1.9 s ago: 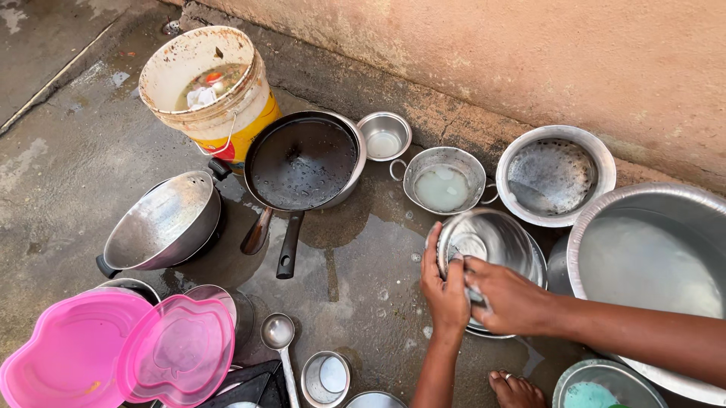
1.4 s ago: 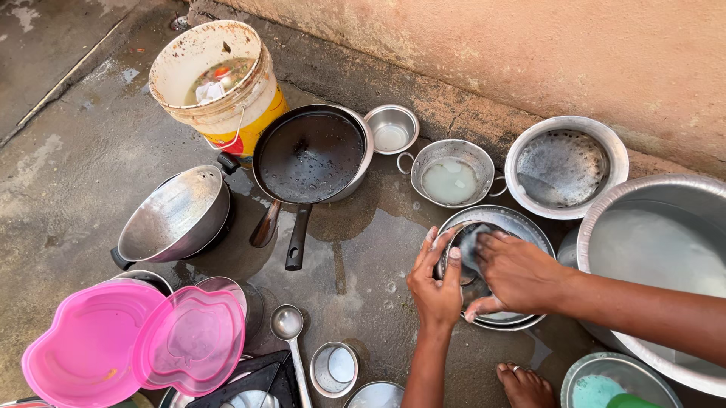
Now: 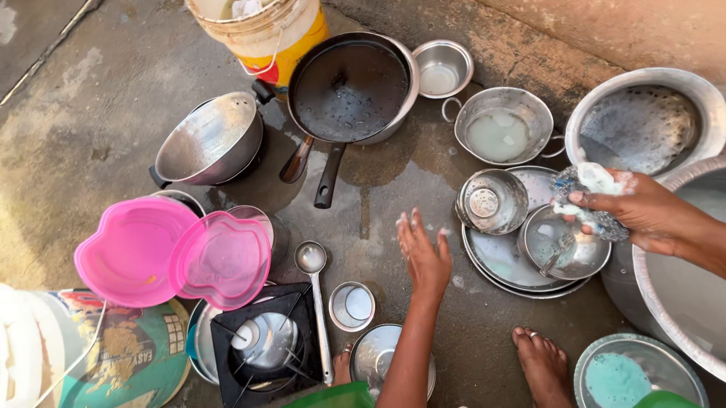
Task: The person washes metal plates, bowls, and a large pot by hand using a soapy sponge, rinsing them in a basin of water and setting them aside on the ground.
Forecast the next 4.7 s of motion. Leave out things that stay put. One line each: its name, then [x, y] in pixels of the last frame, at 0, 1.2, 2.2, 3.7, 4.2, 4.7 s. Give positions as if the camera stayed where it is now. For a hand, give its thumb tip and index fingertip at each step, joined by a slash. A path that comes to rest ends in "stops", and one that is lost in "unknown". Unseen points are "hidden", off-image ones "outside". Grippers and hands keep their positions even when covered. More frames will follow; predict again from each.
steel tumbler cup: [352, 306] [521, 208] hidden [537, 208] [562, 202] [581, 202]
left hand: [442, 234]/[412, 212] [478, 174]/[504, 199] [468, 225]/[505, 236] [473, 182]/[471, 173] [509, 172]/[520, 152] [541, 174]/[538, 161]
right hand: [576, 200]/[567, 190] [527, 199]/[519, 150] [540, 288]/[513, 227] [467, 233]/[457, 213] [489, 215]/[484, 198] [529, 196]/[522, 182]

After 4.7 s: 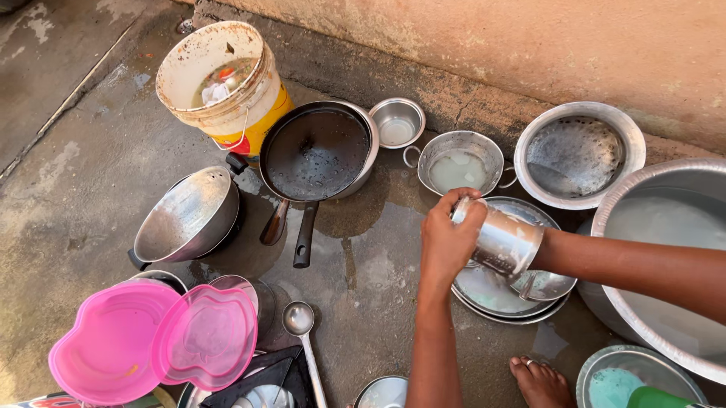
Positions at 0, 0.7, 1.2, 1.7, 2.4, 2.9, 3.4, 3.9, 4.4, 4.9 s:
soapy sponge scrubber: hidden hidden hidden hidden [481, 212] [504, 231] [509, 235] [456, 281] [435, 251] [452, 224]
steel tumbler cup: [499, 238] [470, 247] [501, 258] [489, 258] [466, 244] [469, 261] stops
round steel lid: [383, 396] [383, 396] [383, 396] [383, 396] [383, 396] outside [411, 332] [461, 273] [440, 290] [435, 291]
left hand: [474, 213]/[470, 202] [459, 224]/[465, 202] [492, 233]/[481, 233] [482, 230]/[488, 225] [450, 273]/[458, 272] [376, 401]/[358, 375] [376, 313]/[378, 315] [404, 269]/[397, 244] [395, 279]/[391, 254] [430, 280]/[416, 254]
right hand: [476, 232]/[468, 219] [477, 237]/[466, 230] [493, 252]/[484, 245] [483, 260]/[476, 248] [471, 234]/[474, 214] [484, 228]/[483, 229] [503, 254]/[489, 240] [457, 306]/[427, 268] [439, 282]/[419, 261] [439, 232]/[439, 211]

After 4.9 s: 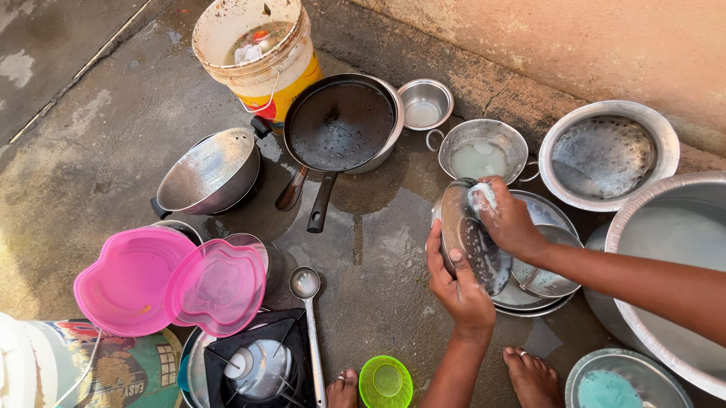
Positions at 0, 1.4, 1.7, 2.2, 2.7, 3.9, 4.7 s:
soapy sponge scrubber: [482, 201] hidden [566, 194] [508, 198] [491, 234] [498, 271] [521, 204]
round steel lid: [474, 238] [564, 289] [501, 263] [510, 237] [521, 243] [541, 308] [514, 244]
left hand: [455, 250]/[443, 224] [549, 297]/[542, 257] [493, 262]/[493, 249] [443, 237]/[483, 222] [464, 238]/[491, 221] [519, 281]/[520, 278] [471, 247]/[480, 228]
right hand: [468, 207]/[470, 186] [528, 270]/[518, 295] [573, 154]/[533, 170] [499, 213]/[491, 187] [497, 219]/[483, 170] [493, 246]/[500, 236] [512, 228]/[504, 192]

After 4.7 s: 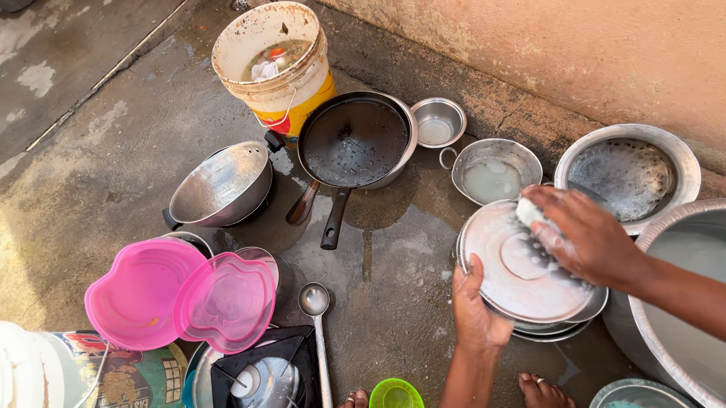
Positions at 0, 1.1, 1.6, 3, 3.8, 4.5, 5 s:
soapy sponge scrubber: [535, 221] [520, 190] [518, 241] [601, 295] [663, 340] outside [614, 402]
round steel lid: [528, 261] [535, 259] [512, 257] [563, 276] stops
small green plastic bowl: [396, 396] [396, 396] [396, 396] [398, 395] [422, 280] [413, 274] [482, 273]
left hand: [484, 262]/[492, 244] [464, 257]/[485, 237] [467, 260]/[461, 231] [377, 372]/[371, 364] [429, 308]/[429, 295] [393, 290]/[399, 281] [451, 278]/[458, 270]
right hand: [526, 244]/[518, 208] [503, 206]/[503, 175] [515, 255]/[510, 235] [586, 292]/[579, 273] [654, 337]/[643, 322] outside outside/[622, 382]

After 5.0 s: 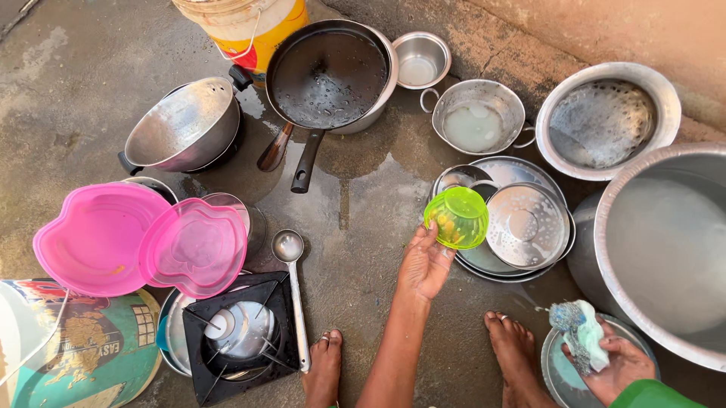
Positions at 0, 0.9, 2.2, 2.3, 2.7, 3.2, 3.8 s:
soapy sponge scrubber: [580, 333] [451, 170] [460, 200] [474, 232] [451, 218] [447, 191] [459, 219]
small green plastic bowl: [456, 218] [458, 190] [419, 151] [430, 175] [429, 170] [409, 187] [434, 194]
left hand: [427, 224]/[434, 216] [460, 209]/[459, 190] [425, 174]/[430, 159] [437, 163]/[468, 164] [420, 185]/[431, 171] [395, 192]/[418, 175] [428, 191]/[461, 185]
right hand: [604, 341]/[589, 315] [449, 177]/[446, 163] [452, 200]/[450, 191] [477, 239]/[454, 211] [454, 221]/[444, 193] [436, 182]/[432, 193] [464, 266]/[444, 202]

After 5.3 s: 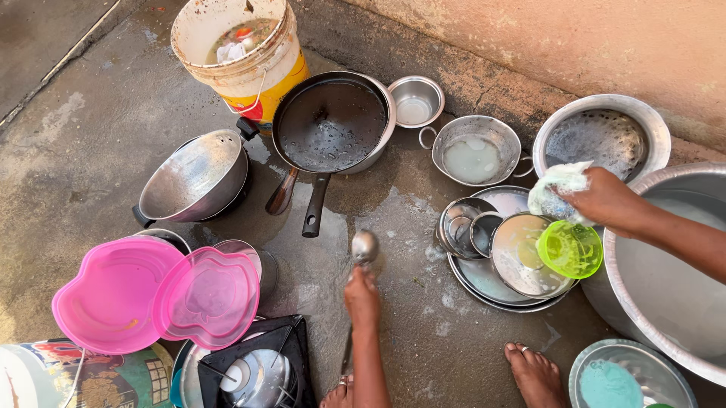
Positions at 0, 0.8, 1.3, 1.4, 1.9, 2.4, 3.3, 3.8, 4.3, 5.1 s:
soapy sponge scrubber: [559, 190] [489, 226] [509, 196] [497, 234] [504, 234] [499, 239] [515, 185] [470, 198] [496, 201] [464, 180]
steel ladle: [357, 289] [470, 304] [492, 277] [491, 278] [509, 305] [518, 288] [579, 240] [481, 196] [397, 181] [355, 174]
left hand: [364, 276]/[367, 273] [494, 270]/[501, 265] [497, 265]/[507, 265] [505, 269]/[520, 267] [517, 269]/[525, 279] [519, 272]/[527, 283] [512, 217]/[492, 201] [393, 170]/[400, 150] [328, 167]/[335, 150] [305, 168]/[314, 152]
right hand: [551, 192]/[553, 191] [498, 242]/[473, 223] [517, 208]/[492, 175] [518, 226]/[488, 200] [505, 234]/[478, 224] [493, 252]/[490, 239] [514, 170]/[512, 170] [455, 205]/[461, 197] [473, 209]/[474, 189] [447, 188]/[441, 180]

